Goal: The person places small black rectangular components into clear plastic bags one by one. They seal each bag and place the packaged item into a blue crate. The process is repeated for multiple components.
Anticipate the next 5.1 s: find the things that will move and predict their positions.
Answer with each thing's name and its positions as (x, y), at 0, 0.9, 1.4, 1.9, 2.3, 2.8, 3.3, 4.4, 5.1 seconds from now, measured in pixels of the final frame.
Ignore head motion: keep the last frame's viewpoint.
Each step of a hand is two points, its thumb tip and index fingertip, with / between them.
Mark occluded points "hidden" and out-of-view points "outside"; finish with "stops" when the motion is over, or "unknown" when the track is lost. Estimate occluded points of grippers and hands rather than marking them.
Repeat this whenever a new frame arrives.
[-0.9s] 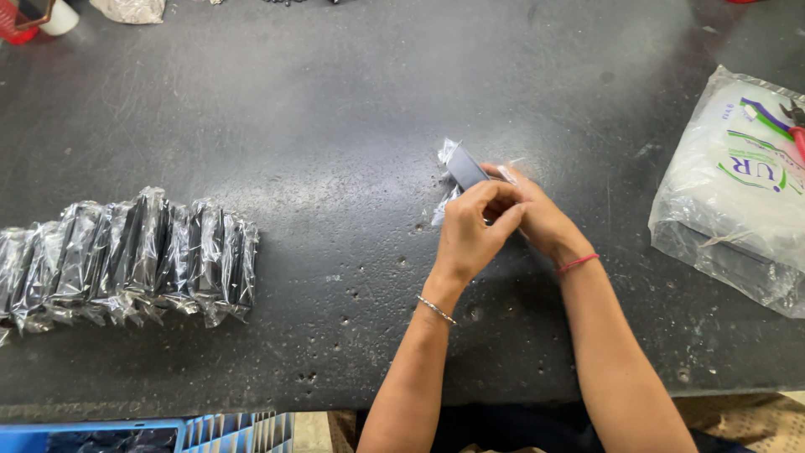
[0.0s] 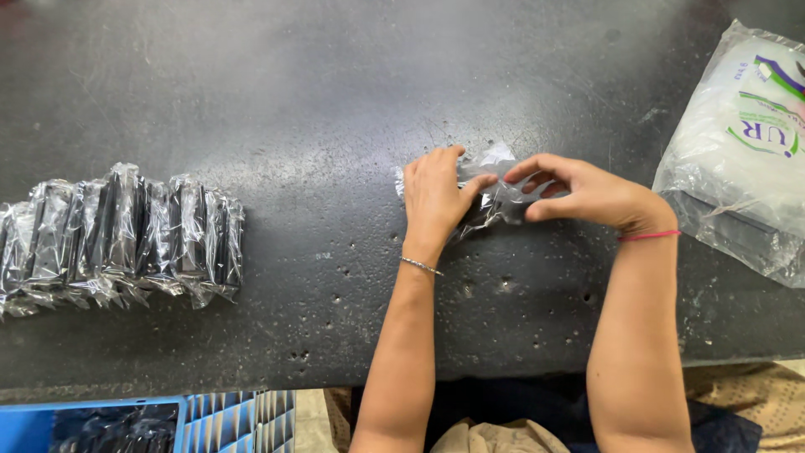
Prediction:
black rectangular component: (481, 189) (472, 195) (470, 198) (469, 201) (473, 183) (463, 172) (466, 174) (476, 172) (501, 154)
small clear plastic bag: (475, 191) (478, 199) (477, 197) (480, 193) (486, 171) (475, 168) (481, 169) (486, 169) (504, 153)
left hand: (490, 181)/(458, 154) (472, 161)/(463, 165) (466, 161)/(462, 152) (478, 174)/(469, 153) (484, 164)/(476, 146) (473, 169)/(468, 151) (476, 172)/(472, 147) (488, 170)/(485, 154) (494, 158)/(492, 136)
right hand: (524, 210)/(507, 177) (488, 180)/(481, 174) (491, 190)/(477, 174) (491, 186)/(489, 153) (505, 163)/(497, 140) (516, 143)/(506, 139) (498, 157)/(486, 146) (502, 163)/(491, 148) (514, 138)/(503, 132)

